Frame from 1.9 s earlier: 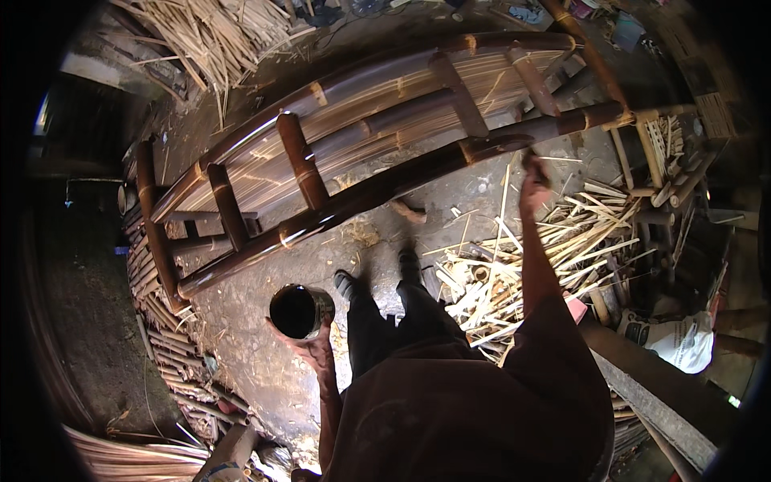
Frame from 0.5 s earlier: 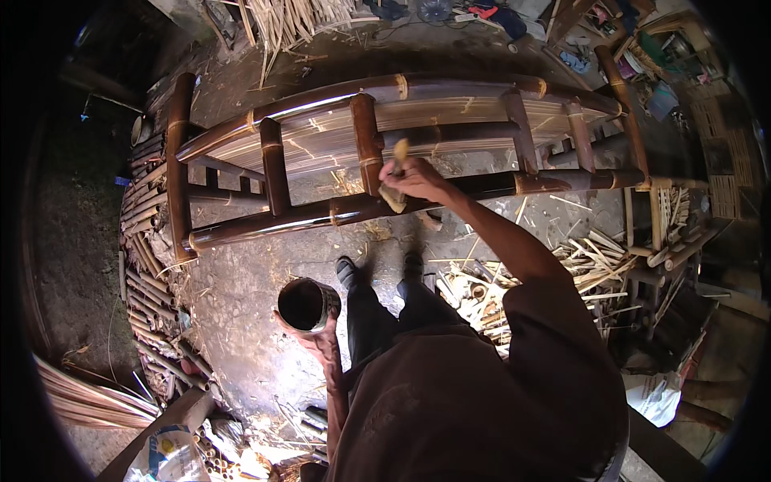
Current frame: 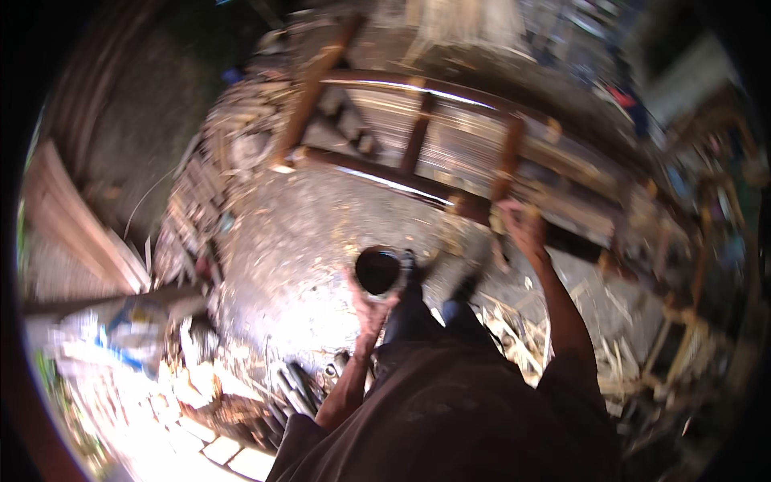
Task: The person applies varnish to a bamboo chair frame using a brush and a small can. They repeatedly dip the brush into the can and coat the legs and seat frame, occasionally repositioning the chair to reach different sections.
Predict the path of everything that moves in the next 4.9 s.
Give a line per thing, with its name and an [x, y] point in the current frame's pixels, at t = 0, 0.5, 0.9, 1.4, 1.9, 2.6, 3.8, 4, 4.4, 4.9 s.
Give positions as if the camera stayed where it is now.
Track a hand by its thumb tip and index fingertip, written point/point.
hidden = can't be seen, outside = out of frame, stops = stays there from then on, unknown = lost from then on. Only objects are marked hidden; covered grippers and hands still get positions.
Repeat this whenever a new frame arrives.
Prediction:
small green varnish can: [379, 271] [383, 290] [377, 288] [344, 286] [312, 281] [316, 259] [483, 266] [491, 261] [493, 268] [494, 273]
wooden-handled paintbrush: [506, 217] [576, 245] [451, 206] [305, 154] [299, 143] [314, 117] [558, 231] [565, 242] [526, 269] [512, 272]
left hand: [400, 293]/[344, 268] [407, 300]/[349, 290] [402, 296]/[342, 288] [368, 289]/[316, 291] [332, 281]/[290, 292] [337, 263]/[289, 266] [498, 290]/[442, 256] [504, 288]/[446, 251] [508, 291]/[450, 249] [508, 293]/[454, 250]
right hand: [514, 211]/[515, 207] [571, 239]/[571, 233] [441, 204]/[438, 201] [301, 160]/[301, 148] [296, 148]/[293, 147] [308, 117]/[312, 105] [563, 226]/[554, 205] [564, 242]/[556, 218] [518, 278]/[513, 258] [504, 281]/[502, 268]

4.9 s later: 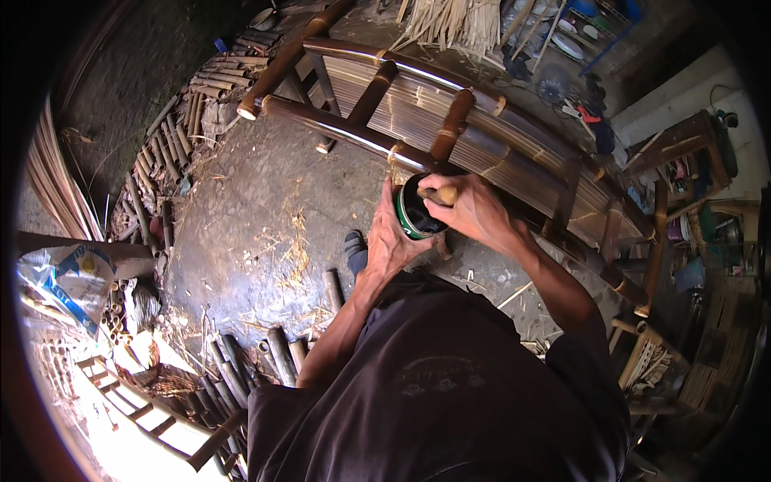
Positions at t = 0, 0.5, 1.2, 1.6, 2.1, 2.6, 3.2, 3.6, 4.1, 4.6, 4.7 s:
small green varnish can: [420, 207] [417, 206] [428, 180] [429, 171] [456, 170] [530, 196] [551, 208] [548, 203] [501, 195] [447, 195] [436, 199]
wooden-handled paintbrush: [436, 196] [437, 220] [482, 191] [534, 245] [541, 247] [563, 264] [630, 304] [638, 297] [599, 254] [559, 212] [553, 205]
left hand: [434, 233]/[382, 178] [416, 225]/[382, 180] [434, 213]/[415, 146] [428, 202]/[419, 139] [451, 196]/[446, 137] [528, 219]/[529, 173] [551, 229]/[545, 184] [550, 228]/[537, 177] [511, 219]/[479, 168] [466, 217]/[416, 176] [455, 220]/[404, 181]
right hand: [428, 205]/[426, 191] [429, 230]/[424, 206] [481, 188]/[486, 177] [541, 249]/[543, 243] [539, 257]/[544, 251] [557, 272]/[565, 263] [630, 307]/[631, 304] [624, 287]/[625, 285] [584, 246]/[586, 242] [557, 212]/[554, 207] [551, 204]/[549, 198]

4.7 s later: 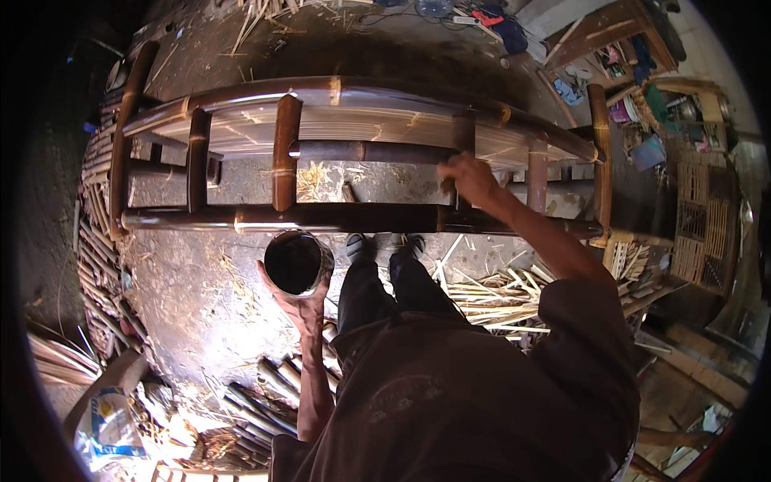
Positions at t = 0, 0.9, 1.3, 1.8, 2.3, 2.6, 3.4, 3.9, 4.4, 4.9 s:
small green varnish can: [298, 263] [273, 303] [298, 312] [293, 302] [283, 298] [298, 292] [324, 279] [325, 263] [336, 245] [347, 243]
wooden-handled paintbrush: [451, 181] [357, 165] [317, 157] [447, 125] [367, 167] [433, 140] [491, 128] [491, 137] [485, 189] [520, 206]
left hand: [328, 273]/[257, 264] [301, 298]/[245, 318] [323, 303]/[275, 332] [320, 298]/[267, 321] [309, 296]/[256, 317] [325, 292]/[269, 308] [351, 282]/[292, 291] [351, 275]/[291, 271] [366, 257]/[301, 248] [377, 252]/[308, 238]
right hand: [448, 181]/[443, 174] [373, 171]/[368, 173] [333, 164]/[330, 168] [425, 124]/[424, 122] [357, 160]/[352, 157] [425, 133]/[420, 126] [484, 131]/[482, 128] [486, 143]/[479, 141] [485, 192]/[484, 193] [511, 208]/[509, 206]

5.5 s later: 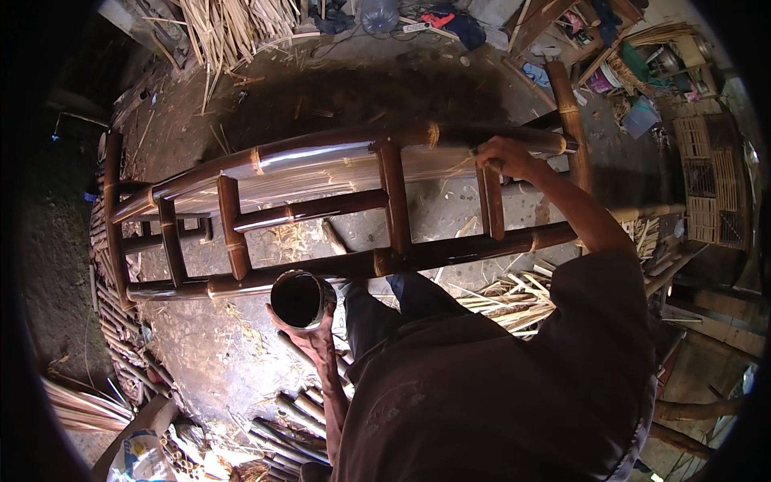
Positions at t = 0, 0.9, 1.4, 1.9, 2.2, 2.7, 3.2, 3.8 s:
small green varnish can: [301, 301] [307, 289] [299, 305] [292, 318] [285, 328] [255, 336] [248, 336] [249, 325]
wooden-handled paintbrush: [488, 160] [518, 225] [402, 161] [332, 165] [354, 143] [275, 171] [317, 160] [450, 133]
left hand: [331, 304]/[267, 306] [333, 298]/[271, 291] [326, 308]/[265, 306] [321, 323]/[262, 327] [310, 330]/[256, 337] [277, 335]/[234, 345] [268, 338]/[229, 345] [271, 326]/[223, 330]
right hand: [486, 165]/[483, 166] [516, 205]/[516, 206] [409, 167]/[407, 161] [334, 175]/[322, 171] [351, 155]/[347, 149] [260, 181]/[258, 181] [316, 158]/[315, 155] [447, 127]/[444, 122]

